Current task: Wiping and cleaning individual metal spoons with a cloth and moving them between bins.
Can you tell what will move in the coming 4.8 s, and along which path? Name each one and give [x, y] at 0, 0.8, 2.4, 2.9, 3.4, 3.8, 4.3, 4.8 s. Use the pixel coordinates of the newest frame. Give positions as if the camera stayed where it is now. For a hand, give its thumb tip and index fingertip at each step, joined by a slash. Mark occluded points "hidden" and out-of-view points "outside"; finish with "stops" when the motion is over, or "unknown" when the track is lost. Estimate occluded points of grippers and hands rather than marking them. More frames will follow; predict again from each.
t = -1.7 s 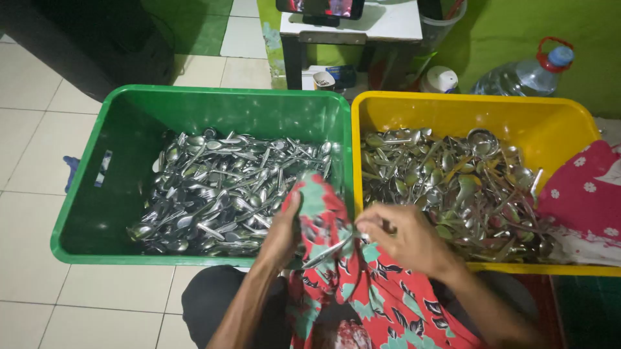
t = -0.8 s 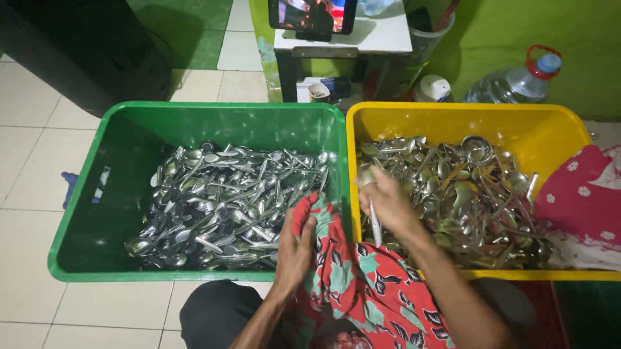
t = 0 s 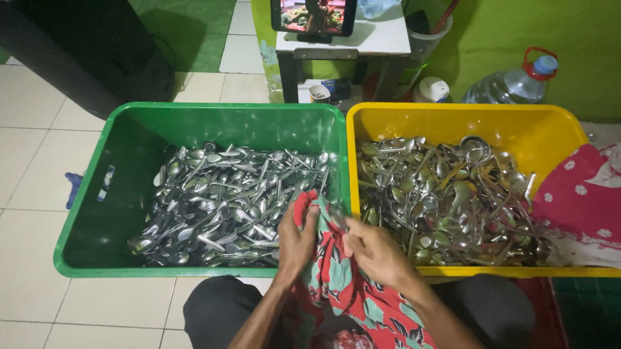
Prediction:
red floral cloth: [344, 276] [355, 279] [370, 268] [352, 277] [355, 277] [350, 269] [355, 264] [354, 274]
left hand: [321, 206]/[314, 210] [333, 234]/[343, 224] unknown
right hand: [349, 242]/[337, 226] [348, 244]/[347, 236] [361, 195]/[361, 192] [326, 209]/[329, 194] [327, 205]/[330, 191] [327, 204]/[339, 189] [334, 188]/[332, 178] [322, 185]/[324, 182]

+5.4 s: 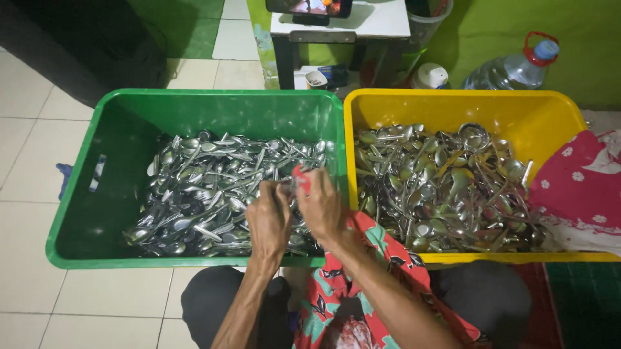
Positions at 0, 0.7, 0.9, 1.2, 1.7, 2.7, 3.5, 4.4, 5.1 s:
red floral cloth: [359, 267] [350, 263] [346, 261] [349, 268] [370, 246] [348, 261] [351, 270] [349, 273] [361, 280]
metal spoon: [286, 184] [292, 197] [289, 182] [287, 178] [281, 176] [300, 174] [318, 184] [309, 237] [295, 202]
left hand: [279, 188]/[283, 190] [264, 183]/[272, 186] [287, 181]/[270, 168] [300, 188]/[294, 183] [281, 184]/[291, 187] [291, 191]/[297, 176] [314, 206]/[319, 212] [306, 185]/[314, 174] [281, 186]/[301, 182]
right hand: [300, 187]/[303, 177] [320, 189]/[319, 187] [315, 190]/[317, 186] [304, 194]/[311, 184] [353, 150]/[358, 143] [331, 174]/[335, 165] [316, 194]/[314, 189] [310, 205]/[313, 201] [306, 226]/[297, 215]

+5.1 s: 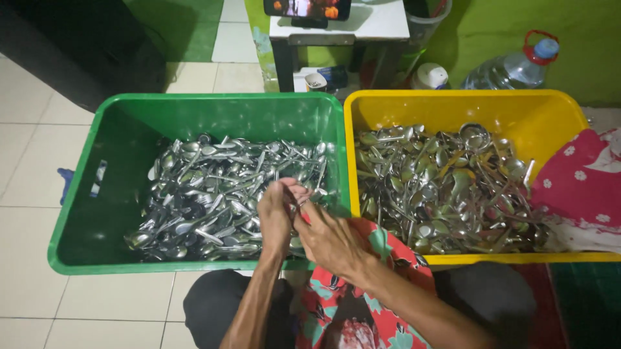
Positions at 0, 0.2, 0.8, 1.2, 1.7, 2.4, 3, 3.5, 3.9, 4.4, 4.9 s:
red floral cloth: [361, 281] [361, 281] [358, 279] [364, 277] [351, 274] [357, 278] [378, 269] [380, 277] [378, 276] [415, 283] [400, 293]
metal spoon: [294, 204] [299, 208] [297, 205] [296, 203] [272, 190] [315, 224] [281, 206] hidden hidden hidden hidden
left hand: [280, 187]/[300, 183] [277, 185]/[297, 184] [292, 191]/[304, 192] [282, 184]/[282, 174] [275, 189]/[274, 171] [312, 202]/[326, 222] [255, 191]/[286, 183] [405, 180]/[395, 147] [354, 233]/[349, 234] [386, 299]/[370, 281] [361, 278]/[349, 263]
right hand: [305, 228]/[297, 217] [309, 238]/[305, 233] [306, 224]/[297, 200] [307, 227]/[310, 221] [343, 209]/[342, 194] [318, 202]/[315, 197] [298, 232]/[299, 224] [299, 257]/[294, 240] [366, 213]/[350, 178] [453, 225]/[430, 211] [438, 315]/[402, 269]

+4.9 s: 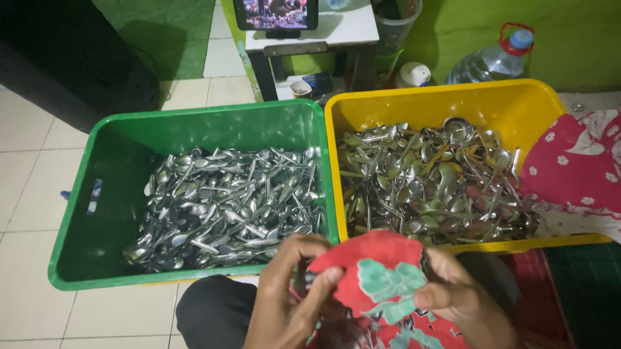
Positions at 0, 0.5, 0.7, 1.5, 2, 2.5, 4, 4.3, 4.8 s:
red floral cloth: [378, 286] [391, 286] [392, 296] [419, 299] [357, 272] [337, 259] [337, 268] [337, 259] [338, 289]
metal fork: hidden hidden hidden hidden hidden hidden [261, 210] [275, 238] [264, 233]
left hand: [337, 273]/[325, 259] [372, 286]/[354, 291] [370, 300]/[361, 296] [388, 333]/[369, 256] [344, 305]/[341, 296] [190, 215]/[194, 210] [232, 227]/[233, 240] [236, 230]/[233, 247] [252, 226]/[247, 240]
right hand: [418, 305]/[383, 264] [411, 284]/[407, 257] [436, 248]/[430, 209] [508, 264]/[470, 280] [309, 172]/[321, 161] [309, 169]/[310, 168] [299, 187]/[294, 190] [302, 198]/[292, 194] [282, 244]/[281, 251]

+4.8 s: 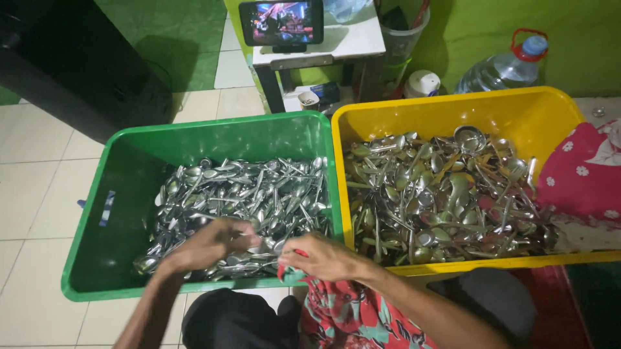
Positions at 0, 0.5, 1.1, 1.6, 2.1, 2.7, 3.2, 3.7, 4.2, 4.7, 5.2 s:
red floral cloth: [344, 305] [350, 309] [360, 286] [348, 310] [353, 305] [354, 296] [355, 282] [353, 302] [344, 292] [340, 289] [352, 308]
metal fork: [269, 247] [272, 255] [305, 172] [242, 198] [271, 214] [305, 233] [302, 232] [290, 226] [295, 229] [293, 223] [290, 237]
left hand: [257, 241]/[252, 255] [247, 245]/[246, 253] [354, 295]/[330, 270] [249, 199]/[267, 194] [307, 240]/[320, 241] [306, 241]/[314, 242] [302, 252]/[300, 239] [301, 250]/[301, 235] [308, 252]/[312, 253] [297, 246]/[310, 240] [325, 267]/[320, 260]
right hand: [287, 259]/[287, 265] [302, 266]/[303, 273] [332, 209]/[323, 213] [309, 258]/[298, 248] [313, 223]/[314, 213] [324, 214]/[327, 206] [343, 189]/[340, 188] [324, 223]/[324, 222] [329, 221]/[333, 221] [322, 233]/[311, 248] [319, 239]/[324, 245]

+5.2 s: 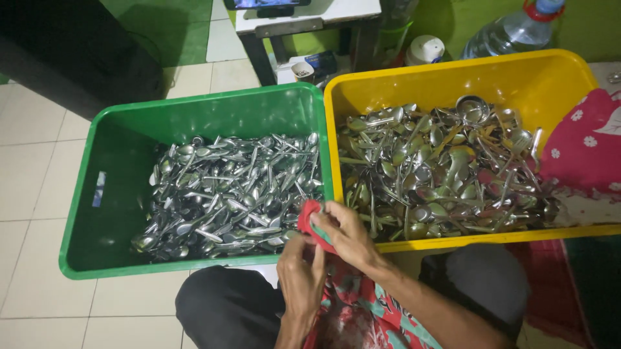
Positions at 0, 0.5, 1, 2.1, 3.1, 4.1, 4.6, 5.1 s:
red floral cloth: [349, 286] [336, 287] [346, 270] [339, 282] [345, 298] [332, 266] [419, 257] [366, 228]
metal fork: [284, 217] [282, 230] [303, 166] [293, 213] hidden hidden hidden hidden
left hand: [321, 246]/[316, 240] [266, 209]/[288, 206] [353, 267]/[354, 256] [294, 232]/[308, 234] [306, 196]/[309, 180] [274, 203]/[263, 210] [234, 148]/[228, 151] [252, 145]/[255, 156]
right hand: [315, 218]/[320, 225] [297, 244]/[312, 250] [325, 195]/[319, 202] [295, 207]/[295, 202] [307, 246]/[296, 224] [293, 226]/[293, 214] [430, 141]/[414, 143] [337, 107]/[334, 105]

